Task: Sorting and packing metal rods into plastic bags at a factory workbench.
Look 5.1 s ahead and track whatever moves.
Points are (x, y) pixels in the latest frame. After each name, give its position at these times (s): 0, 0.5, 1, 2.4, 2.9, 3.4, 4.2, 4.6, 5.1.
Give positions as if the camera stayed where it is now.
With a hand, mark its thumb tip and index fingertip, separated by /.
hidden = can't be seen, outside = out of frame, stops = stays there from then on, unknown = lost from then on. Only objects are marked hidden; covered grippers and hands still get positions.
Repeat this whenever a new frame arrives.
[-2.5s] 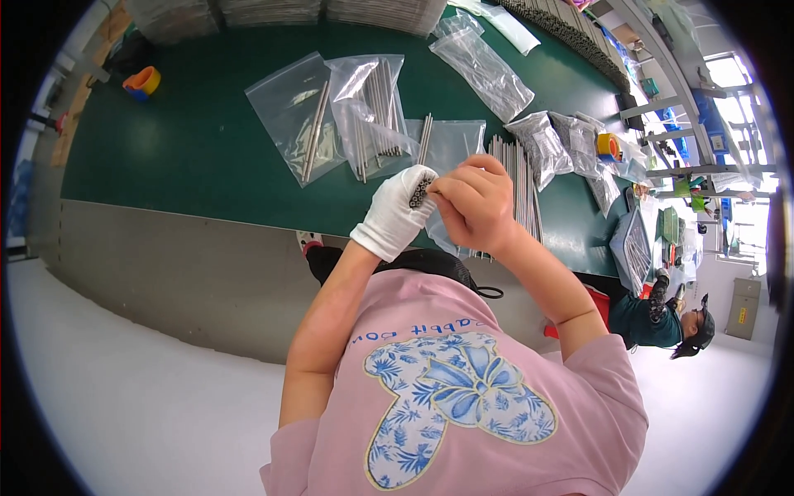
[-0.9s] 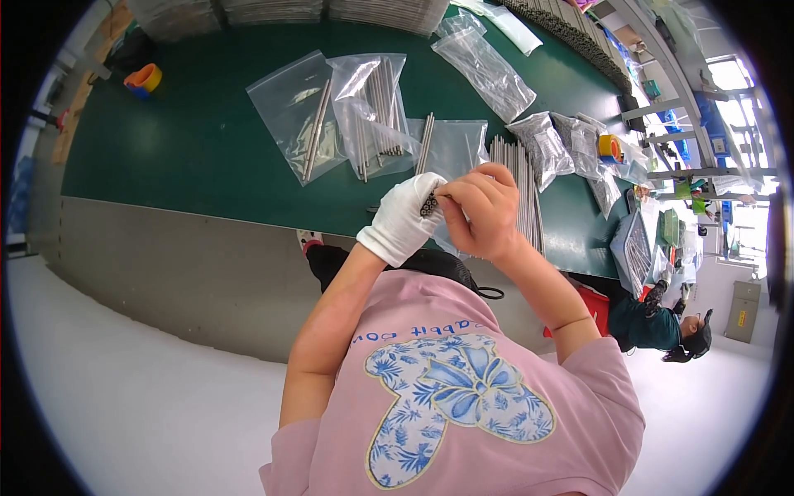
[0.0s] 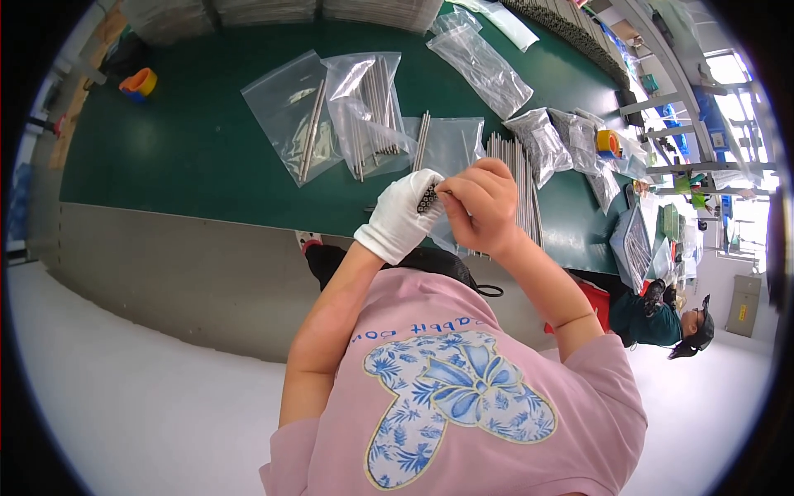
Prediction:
bundle of metal rods: (427, 198) (429, 202) (428, 198) (429, 200) (429, 199) (430, 205) (433, 216) (424, 189) (429, 203)
left hand: (440, 200)/(439, 187) (447, 203)/(440, 191) (443, 202)/(440, 189) (448, 201)/(440, 190) (447, 201)/(441, 189) (449, 207)/(445, 194) (449, 216)/(445, 204) (442, 191)/(437, 181) (448, 203)/(445, 189)
right hand: (444, 191)/(447, 190) (449, 194)/(452, 193) (451, 195)/(456, 195) (456, 194)/(456, 193) (451, 188)/(454, 189) (450, 196)/(453, 195) (460, 207)/(460, 206) (450, 176)/(450, 175) (453, 189)/(453, 187)

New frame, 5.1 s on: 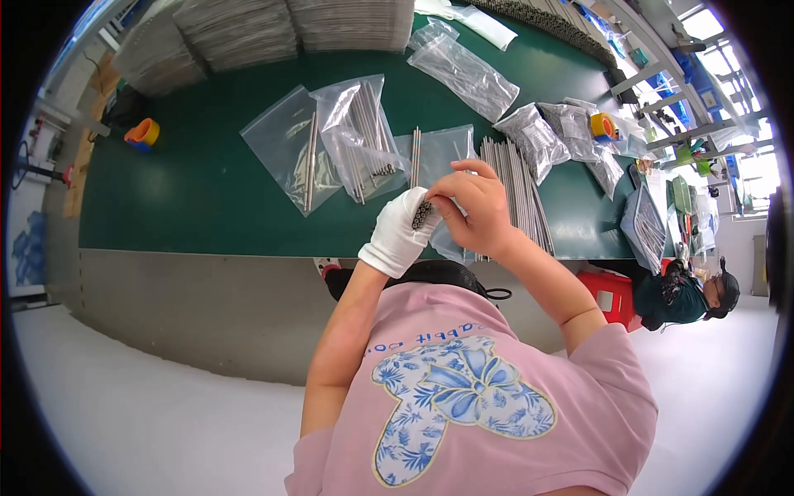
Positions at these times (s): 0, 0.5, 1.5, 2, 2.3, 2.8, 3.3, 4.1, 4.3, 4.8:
bundle of metal rods: (422, 215) (418, 210) (416, 213) (418, 212) (417, 217) (439, 216) (428, 170) (423, 179) stops
small metal pin: hidden hidden hidden hidden (433, 205) (514, 199) (536, 311) (456, 321) (436, 339) (422, 347)
left hand: (440, 211)/(435, 199) (435, 207)/(431, 196) (437, 209)/(430, 199) (437, 209)/(431, 202) (437, 217)/(430, 210) (457, 213)/(442, 216) (426, 229)/(420, 219) (366, 175)/(373, 168) (373, 164)/(388, 158) (361, 159)/(380, 155)
right hand: (438, 198)/(436, 196) (433, 195)/(430, 193) (437, 194)/(433, 194) (441, 197)/(438, 197) (447, 205)/(446, 205) (525, 210)/(528, 207) (542, 315)/(544, 315) (463, 326)/(465, 325) (442, 345)/(444, 344) (425, 354)/(428, 353)

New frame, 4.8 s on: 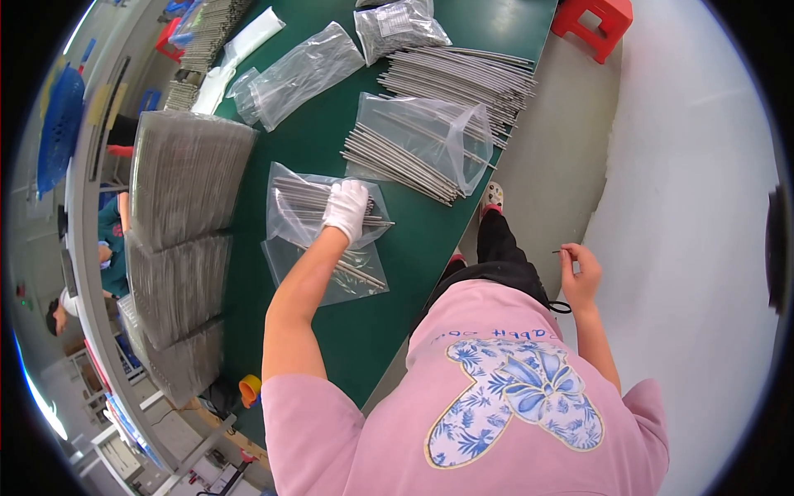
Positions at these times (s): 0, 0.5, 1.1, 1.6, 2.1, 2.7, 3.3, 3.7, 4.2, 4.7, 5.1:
bundle of metal rods: (324, 203) (317, 202) (261, 223) (353, 287) (342, 306) (321, 366) (369, 401) (389, 255) (392, 242) (393, 256) (394, 256)
clear plastic bag: (316, 207) (309, 204) (271, 226) (365, 283) (384, 277) (367, 247) (341, 232) stops
small metal pin: (557, 250) (563, 259) (476, 218) hidden hidden hidden hidden hidden (455, 183) (398, 214) (400, 211)
left hand: (356, 211)/(359, 191) (355, 213)/(359, 205) (216, 218)/(210, 206) (333, 309)/(327, 299) (320, 327)/(321, 327) (306, 404)/(306, 406) (350, 451)/(350, 455) (402, 231)/(396, 234) (413, 199)/(405, 204) (419, 206)/(402, 205) (422, 201)/(405, 202)
right hand: (564, 252)/(565, 249) (569, 260)/(570, 257) (485, 229)/(481, 230) (385, 252)/(388, 247) (434, 222)/(420, 219) (367, 169)/(356, 175) (361, 175)/(358, 168) (497, 117)/(493, 119) (465, 176)/(455, 175) (404, 199)/(397, 200) (406, 197)/(401, 199)

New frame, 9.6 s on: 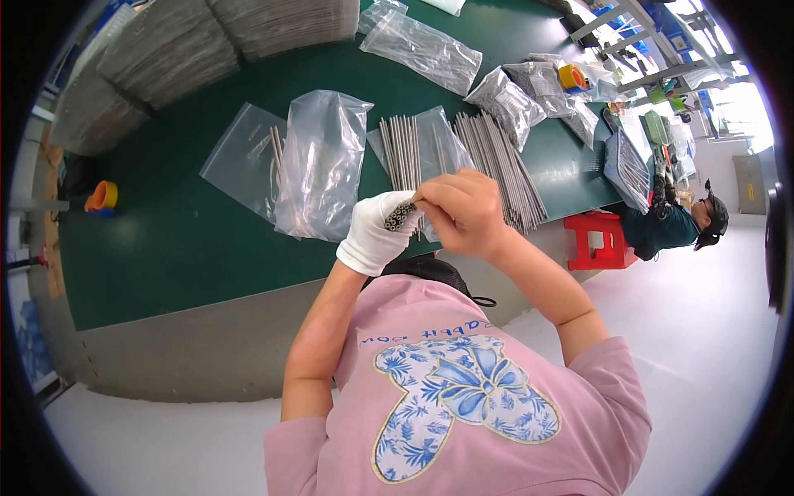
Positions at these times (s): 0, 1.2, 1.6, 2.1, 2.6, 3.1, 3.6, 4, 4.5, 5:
single metal rod: hidden hidden hidden (436, 191) (482, 190) (518, 107) hidden hidden hidden hidden
right hand: (424, 201)/(424, 198) (428, 208)/(426, 205) (437, 204)/(436, 201) (444, 196)/(445, 186) (531, 178)/(542, 165) (548, 108)/(553, 105) (512, 201)/(512, 203) (433, 193)/(428, 186) (429, 198)/(426, 196) (425, 208)/(430, 206)

